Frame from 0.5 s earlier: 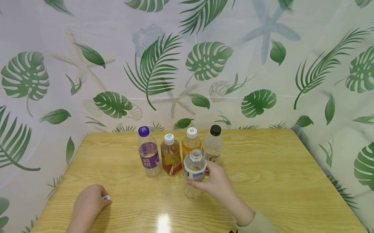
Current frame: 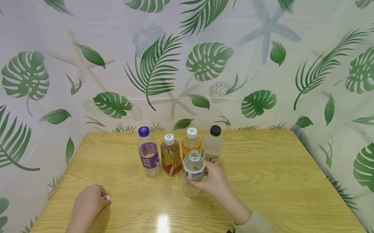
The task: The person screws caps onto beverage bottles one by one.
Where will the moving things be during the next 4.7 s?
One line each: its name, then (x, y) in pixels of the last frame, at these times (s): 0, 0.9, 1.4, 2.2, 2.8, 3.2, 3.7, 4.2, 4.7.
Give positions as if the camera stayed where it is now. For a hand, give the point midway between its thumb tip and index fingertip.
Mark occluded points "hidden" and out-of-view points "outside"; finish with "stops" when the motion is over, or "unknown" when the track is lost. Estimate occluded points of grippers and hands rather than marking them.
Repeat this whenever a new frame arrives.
white bottle cap with QR code: (106, 197) (106, 198) (106, 198) (121, 184) (143, 162) (159, 152) (178, 145) (189, 147) (193, 151)
left hand: (121, 194) (121, 195) (122, 195) (135, 182) (154, 161) (169, 152) (188, 143) (196, 144) (201, 149)

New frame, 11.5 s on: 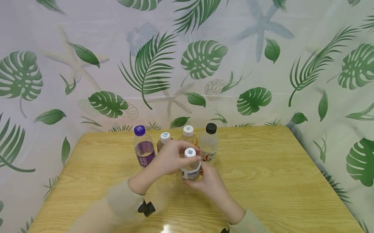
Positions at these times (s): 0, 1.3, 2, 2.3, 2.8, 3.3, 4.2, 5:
clear plastic bottle with white and blue label: (190, 173) (189, 174) (190, 175) (189, 174) (189, 174) (188, 175) (189, 175) (208, 177)
white bottle cap with QR code: (190, 153) (189, 154) (190, 156) (188, 154) (189, 154) (189, 155) (190, 155) (212, 158)
left hand: (205, 153) (205, 155) (203, 159) (204, 157) (201, 155) (193, 160) (190, 168) (206, 170)
right hand: (192, 166) (192, 167) (192, 169) (192, 169) (192, 169) (192, 169) (192, 170) (209, 173)

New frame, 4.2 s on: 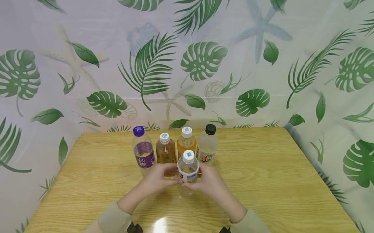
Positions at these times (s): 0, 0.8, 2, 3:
clear plastic bottle with white and blue label: (188, 176) (207, 178) (233, 160) (231, 148)
white bottle cap with QR code: (189, 156) (211, 159) (241, 142) (237, 130)
left hand: (189, 169) (205, 171) (227, 159) (228, 156)
right hand: (191, 171) (207, 173) (233, 159) (229, 148)

